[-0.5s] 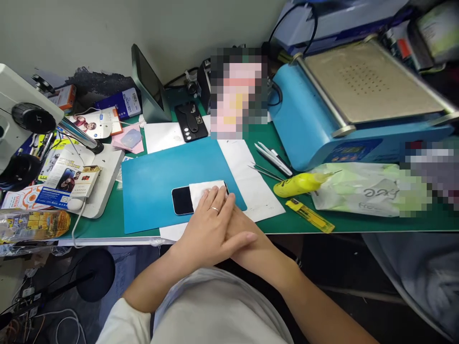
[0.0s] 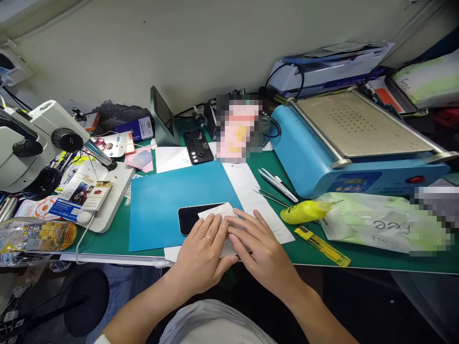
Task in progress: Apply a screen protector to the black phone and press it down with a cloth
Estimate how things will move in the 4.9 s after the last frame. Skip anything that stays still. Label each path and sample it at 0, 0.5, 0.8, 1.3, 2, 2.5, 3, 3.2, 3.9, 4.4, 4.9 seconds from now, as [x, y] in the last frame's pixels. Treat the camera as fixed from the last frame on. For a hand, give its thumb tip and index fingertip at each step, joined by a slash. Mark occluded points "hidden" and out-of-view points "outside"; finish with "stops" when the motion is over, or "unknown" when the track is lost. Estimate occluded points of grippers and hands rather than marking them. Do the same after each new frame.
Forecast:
white cleaning cloth: [219, 220] [210, 217] [211, 214] [217, 217] [225, 207] [228, 210] [187, 222] [193, 221] [198, 219] [201, 225] [198, 235]
left hand: [237, 259]/[229, 222] [228, 251]/[220, 221] [234, 247]/[229, 214] [232, 258]/[229, 221] [240, 250]/[238, 211] [244, 265]/[239, 214] [199, 260]/[197, 222] [211, 252]/[205, 218] [221, 248]/[209, 215] [231, 261]/[216, 221] [222, 273]/[211, 232]
right hand: [232, 237]/[219, 227] [218, 245]/[212, 222] [213, 257]/[218, 212] [238, 261]/[238, 216] [254, 251]/[248, 217] [251, 252]/[244, 217] [250, 256]/[244, 218] [250, 255]/[243, 219] [251, 250]/[245, 223] [239, 248]/[240, 220] [248, 245]/[251, 216]

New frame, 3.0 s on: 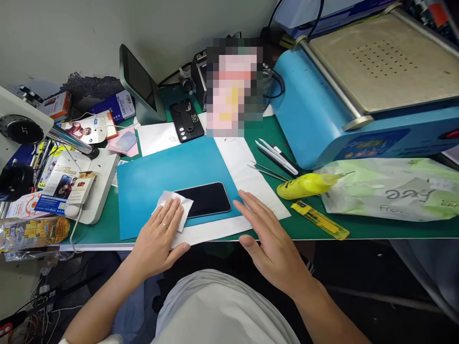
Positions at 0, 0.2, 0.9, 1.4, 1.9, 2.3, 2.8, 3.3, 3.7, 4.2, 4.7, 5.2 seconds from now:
white cleaning cloth: [174, 207] [181, 206] [186, 203] [189, 209] [186, 219] [201, 209] [191, 217] [198, 213] [194, 212] [191, 210] [182, 202] [188, 195]
left hand: [189, 243]/[185, 206] [200, 235]/[193, 201] [210, 230]/[197, 198] [220, 242]/[204, 204] [211, 254]/[199, 216] [229, 242]/[213, 206] [216, 254]/[204, 215] [221, 248]/[210, 213] [214, 240]/[203, 209] [203, 234]/[202, 209] [197, 219]/[196, 195] [203, 218]/[202, 193]
right hand: [237, 239]/[232, 199] [237, 238]/[231, 200] [238, 232]/[233, 205] [228, 230]/[227, 203] [236, 226]/[238, 198] [229, 226]/[230, 200] [242, 226]/[239, 201] [209, 225]/[201, 211] [202, 221]/[198, 204] [200, 221]/[197, 205] [169, 219]/[190, 196] [176, 212]/[195, 191]

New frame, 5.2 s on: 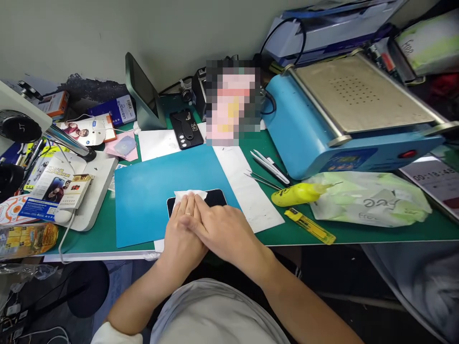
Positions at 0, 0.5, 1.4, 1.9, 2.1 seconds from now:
white cleaning cloth: [189, 202] [195, 202] [212, 197] [218, 209] [211, 203]
left hand: [204, 224]/[204, 199] [211, 224]/[208, 201] [233, 222]/[227, 196] [242, 236]/[235, 208] [230, 227]/[223, 201]
right hand: [179, 218]/[195, 198] [189, 216]/[199, 198] [210, 210]/[217, 194] [218, 223]/[224, 202] [204, 215]/[214, 194]

